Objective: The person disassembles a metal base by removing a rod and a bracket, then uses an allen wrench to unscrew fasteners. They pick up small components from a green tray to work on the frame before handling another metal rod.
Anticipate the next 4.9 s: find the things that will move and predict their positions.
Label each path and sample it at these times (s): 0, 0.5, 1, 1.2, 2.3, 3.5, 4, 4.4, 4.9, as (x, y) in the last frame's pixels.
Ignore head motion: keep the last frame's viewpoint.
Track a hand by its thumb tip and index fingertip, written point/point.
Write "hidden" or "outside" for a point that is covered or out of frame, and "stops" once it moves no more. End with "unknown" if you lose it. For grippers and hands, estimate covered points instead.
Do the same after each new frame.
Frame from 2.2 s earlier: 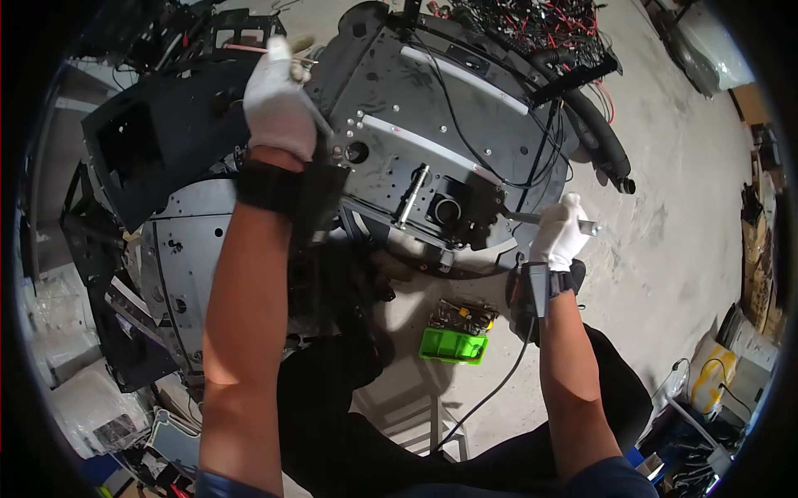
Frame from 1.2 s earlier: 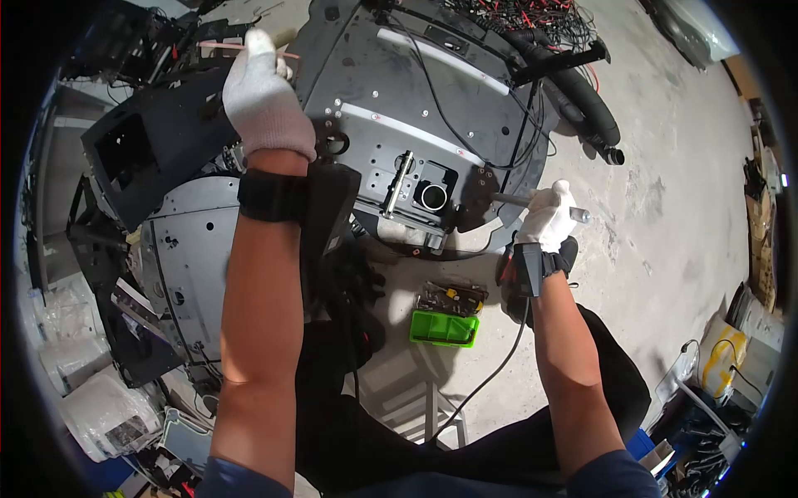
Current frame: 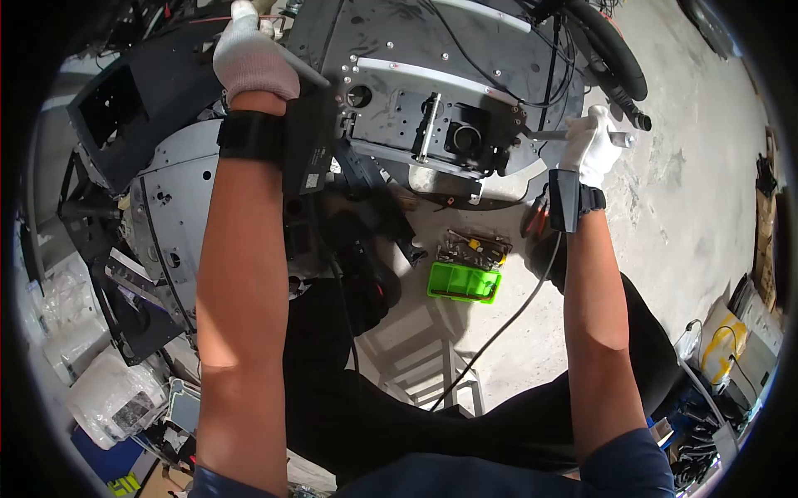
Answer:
copper-colored allen wrench: (227, 19) (224, 41) (148, 126) (120, 168) (267, 203) (401, 254) (246, 223) (199, 213) (295, 130)
left hand: (236, 8)/(269, 1) (231, 25)/(265, 17) (137, 120)/(174, 81) (108, 167)/(140, 115) (266, 251)/(276, 202) (366, 297)/(376, 229) unknown
right hand: (598, 106)/(581, 116) (580, 111)/(559, 129) (568, 140)/(563, 144) (543, 168)/(526, 177) (418, 263)/(426, 233) (495, 245)/(477, 271) (736, 294)/(592, 284) (591, 252)/(555, 258) (496, 223)/(499, 251)

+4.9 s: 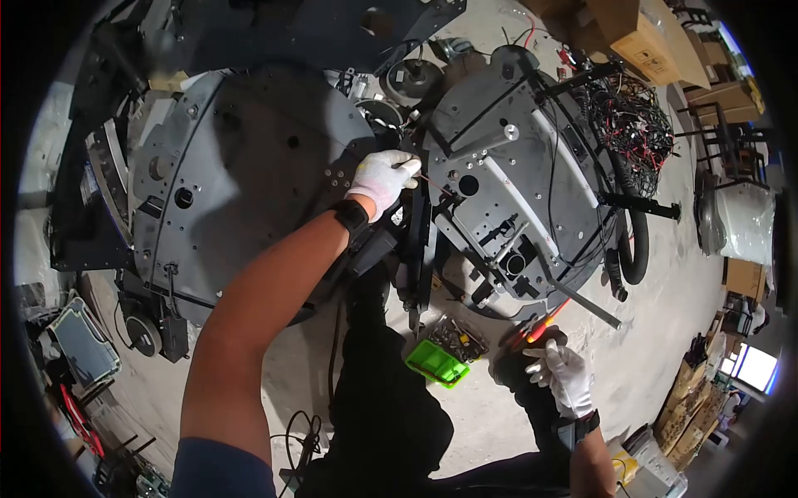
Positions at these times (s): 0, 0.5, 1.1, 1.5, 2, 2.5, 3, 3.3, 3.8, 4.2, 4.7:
copper-colored allen wrench: (425, 179) (439, 203) (445, 236) (443, 196) (445, 195) (443, 196) (444, 195) (446, 191) (445, 189) (445, 193) hidden
left hand: (416, 164)/(416, 163) (442, 185)/(443, 181) (445, 236)/(447, 241) (442, 203)/(443, 211) (445, 202)/(446, 209) (442, 204)/(443, 211) (443, 201)/(444, 209) (442, 197)/(441, 203) (438, 194)/(437, 189) (440, 197)/(435, 194) (441, 206)/(429, 210)
right hand: (553, 346)/(541, 363) (516, 304)/(505, 319) (443, 254)/(432, 273) (456, 282)/(445, 298) (457, 295)/(446, 312) (458, 295)/(449, 313) (458, 297)/(446, 314) (458, 300)/(447, 318) (460, 304)/(447, 321) (465, 306)/(450, 317) (468, 308)/(453, 318)

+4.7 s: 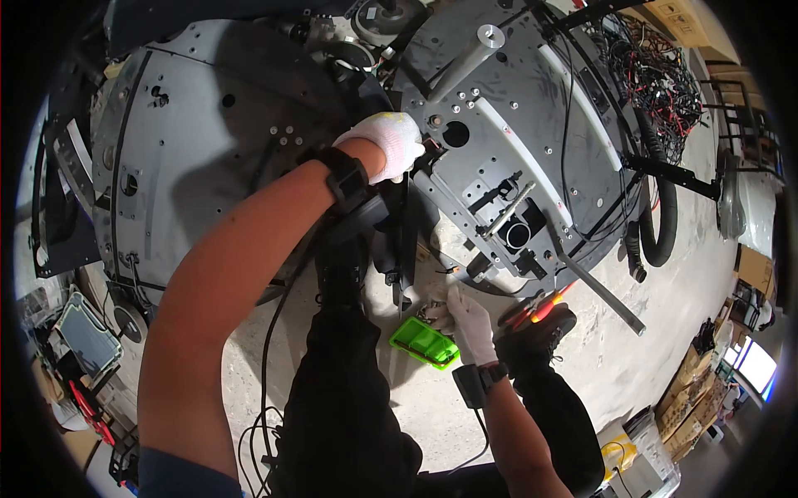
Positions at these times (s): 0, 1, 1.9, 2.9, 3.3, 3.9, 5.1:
copper-colored allen wrench: hidden hidden hidden (454, 111) (445, 116) (441, 122) (407, 132)
left hand: (416, 161)/(401, 166) (416, 168)/(417, 157) (421, 172)/(425, 166) (458, 120)/(448, 120) (451, 125)/(444, 128) (447, 126)/(447, 126) (414, 141)/(427, 140)
right hand: (454, 290)/(437, 301) (458, 310)/(457, 298) (478, 299)/(468, 295) (480, 305)/(461, 316) (478, 304)/(457, 311) stops

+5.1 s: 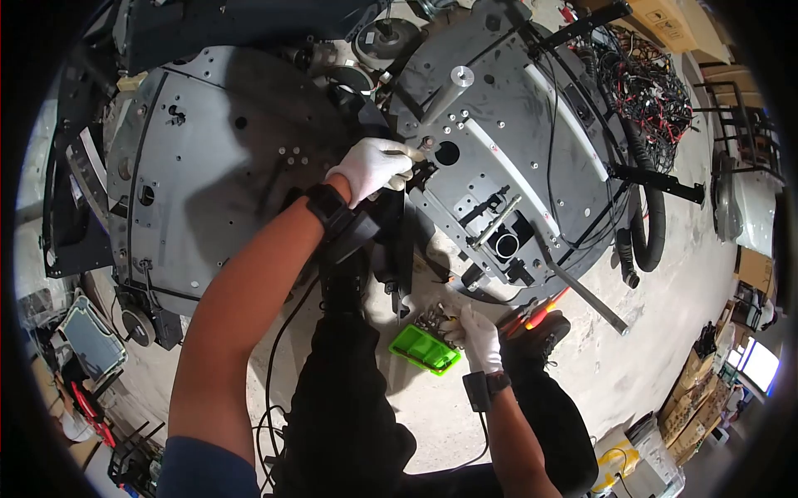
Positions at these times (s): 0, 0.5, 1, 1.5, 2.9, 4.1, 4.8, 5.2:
copper-colored allen wrench: (401, 153) (391, 171) (415, 161) (415, 167) (416, 164) (419, 162) (429, 148) (433, 139)
left hand: (408, 162)/(420, 160) (397, 181)/(393, 184) (419, 172)/(413, 156) (419, 177)/(413, 163) (413, 171)/(407, 163) (419, 167)/(431, 149) (432, 155)/(437, 153) (433, 148)/(439, 144)

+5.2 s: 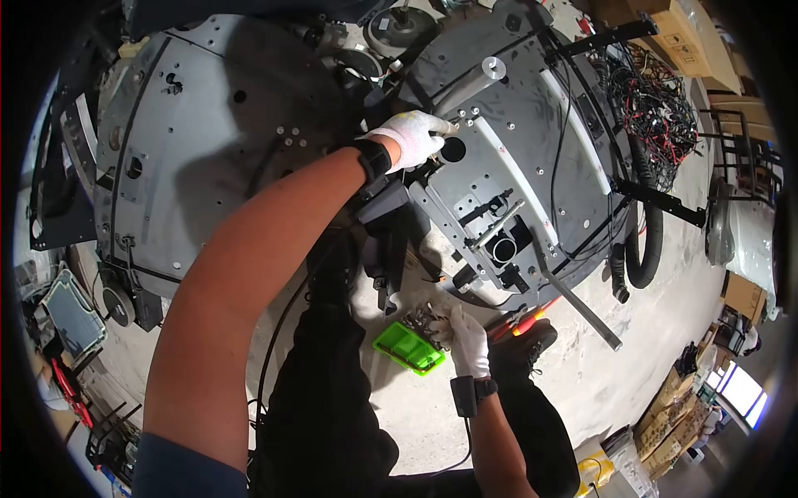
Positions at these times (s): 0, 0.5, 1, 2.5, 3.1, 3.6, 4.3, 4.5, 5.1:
copper-colored allen wrench: (441, 133) (454, 152) hidden hidden hidden hidden hidden hidden hidden
left hand: (441, 142)/(447, 139) (454, 153)/(462, 153) (724, 326)/(727, 251) unknown
right hand: (459, 307)/(439, 313) (464, 308)/(444, 312) (543, 285)/(514, 293) outside outside (501, 220)/(497, 234) (411, 155)/(433, 139) (419, 157)/(438, 146) (421, 153)/(444, 144)

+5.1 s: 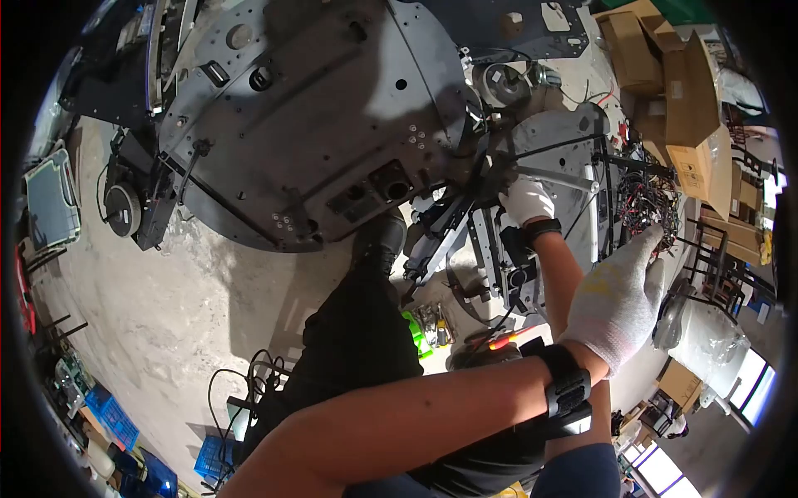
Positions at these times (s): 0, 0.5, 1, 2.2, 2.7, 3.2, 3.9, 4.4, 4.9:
left hand: (657, 265)/(654, 230) (656, 267)/(654, 234) (658, 273)/(654, 239) (652, 294)/(649, 262) stops

